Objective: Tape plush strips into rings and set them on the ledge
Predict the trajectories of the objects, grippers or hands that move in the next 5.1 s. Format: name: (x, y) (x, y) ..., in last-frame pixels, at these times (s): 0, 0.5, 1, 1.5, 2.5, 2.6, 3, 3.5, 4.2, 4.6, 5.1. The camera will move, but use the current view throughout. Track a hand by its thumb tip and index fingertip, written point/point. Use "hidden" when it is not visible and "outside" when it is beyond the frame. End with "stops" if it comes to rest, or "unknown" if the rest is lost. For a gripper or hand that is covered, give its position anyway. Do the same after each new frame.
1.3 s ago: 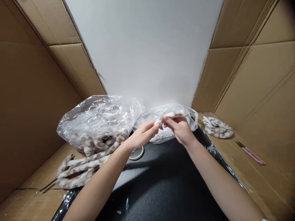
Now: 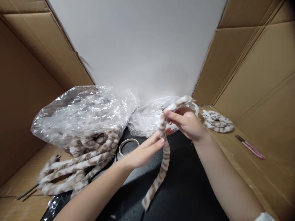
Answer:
brown and white plush strip on a black band: (164, 136) (148, 145) (142, 149) (142, 149) (135, 145) (135, 145) (135, 146) (134, 152) (135, 153) stops
left hand: (165, 138)/(172, 134) (157, 129)/(155, 137) (157, 128)/(155, 136) (155, 127)/(153, 137) (152, 129)/(152, 133) (152, 129)/(153, 133) (152, 129)/(151, 135) (153, 130)/(152, 137) (148, 128)/(150, 131) (150, 125)/(151, 129) (150, 125)/(150, 128)
right hand: (164, 112)/(165, 116) (154, 121)/(156, 123) (151, 128)/(153, 127) (151, 134)/(151, 131) (155, 128)/(156, 127) (154, 128)/(156, 128) (153, 132)/(154, 130) (152, 133)/(152, 132) (156, 131)/(153, 132) (155, 127)/(154, 129) (148, 130)/(152, 128)

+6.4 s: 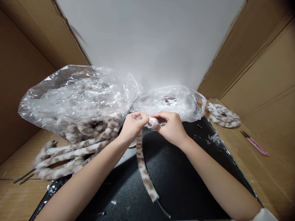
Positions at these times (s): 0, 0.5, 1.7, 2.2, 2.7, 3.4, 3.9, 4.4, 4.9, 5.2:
brown and white plush strip on a black band: (140, 149) (139, 146) (139, 147) (141, 140) (140, 143) (136, 144) (135, 146) stops
left hand: (149, 120)/(147, 121) (150, 119)/(148, 120) (154, 119)/(151, 127) (147, 124)/(152, 131) (156, 119)/(151, 129) (156, 119)/(156, 126) (156, 122)/(154, 129) (156, 120)/(156, 126) (154, 118)/(152, 124) (151, 116)/(150, 124)
right hand: (151, 124)/(148, 120) (158, 120)/(154, 120) (160, 117)/(158, 117) (171, 110)/(169, 109) (164, 117)/(160, 116) (163, 119)/(161, 117) (160, 121)/(159, 120) (155, 122)/(155, 121) (155, 123)/(154, 113) (161, 120)/(158, 118)

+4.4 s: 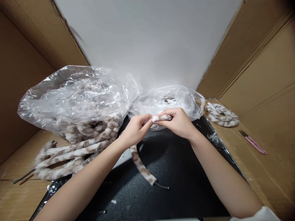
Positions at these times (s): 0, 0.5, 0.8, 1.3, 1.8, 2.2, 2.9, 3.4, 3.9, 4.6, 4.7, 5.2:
brown and white plush strip on a black band: (134, 145) (135, 146) (135, 146) (135, 148) (136, 154) (135, 157) (136, 158) (137, 159) stops
left hand: (155, 120)/(155, 126) (153, 118)/(151, 123) (150, 116)/(150, 123) (152, 117)/(153, 124) (156, 120)/(153, 127) (157, 119)/(157, 126) (153, 117)/(149, 126) (153, 113)/(151, 123) (151, 111)/(148, 122) (150, 112)/(148, 124) (151, 112)/(150, 124) (150, 118)/(149, 126)
right hand: (154, 122)/(154, 121) (155, 123)/(153, 113) (160, 119)/(157, 118) (156, 119)/(154, 118) (157, 121)/(151, 117) (158, 121)/(149, 114) (154, 120)/(153, 114) (149, 120)/(153, 111) (151, 121)/(150, 110) (149, 120)/(146, 119) (150, 120)/(146, 121) (152, 121)/(146, 120)

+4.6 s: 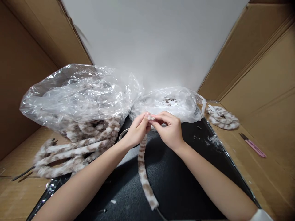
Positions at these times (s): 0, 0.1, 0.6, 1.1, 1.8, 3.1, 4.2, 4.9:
left hand: (152, 113)/(150, 124) (153, 113)/(151, 125) (151, 118)/(151, 126) (150, 116)/(150, 125) (151, 116)/(150, 125) (154, 124)/(150, 130) (158, 117)/(153, 130) (158, 120)/(148, 132)
right hand: (151, 120)/(148, 119) (152, 120)/(148, 121) (154, 121)/(148, 120) (155, 119)/(152, 118) (153, 121)/(147, 123) (162, 115)/(159, 120) (162, 111)/(160, 113) (159, 118)/(161, 122)

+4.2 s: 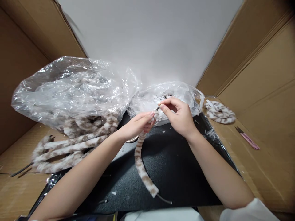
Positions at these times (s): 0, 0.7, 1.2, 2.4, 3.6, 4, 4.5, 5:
brown and white plush strip on a black band: (138, 153) (138, 154) (134, 143) (130, 145) (135, 144) (137, 142) (135, 143) (133, 140)
left hand: (156, 112)/(151, 124) (156, 115)/(147, 127) (138, 98)/(129, 111) (137, 101)/(126, 116) (140, 105)/(129, 116) (142, 105)/(131, 115) (142, 106)/(131, 115) (137, 102)/(127, 113)
right hand: (161, 105)/(158, 108) (157, 113)/(159, 116) (149, 129)/(148, 132) (198, 129)/(194, 126) (192, 140)/(192, 126) (189, 173)/(184, 148) (167, 149)/(167, 129) (194, 137)/(195, 126)

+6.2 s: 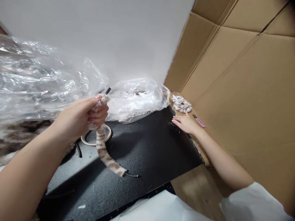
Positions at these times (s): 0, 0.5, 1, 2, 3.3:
brown and white plush strip on a black band: (100, 141) (78, 135) (64, 138) (65, 139) (68, 141)
left hand: (107, 99)/(94, 112) (58, 80)/(40, 105) (43, 73)/(26, 106) (46, 75)/(27, 103) (46, 75)/(42, 106)
right hand: (171, 119)/(169, 119) (160, 124)/(163, 118) (118, 146)/(119, 129) (109, 164)/(109, 142) (160, 133)/(160, 120)

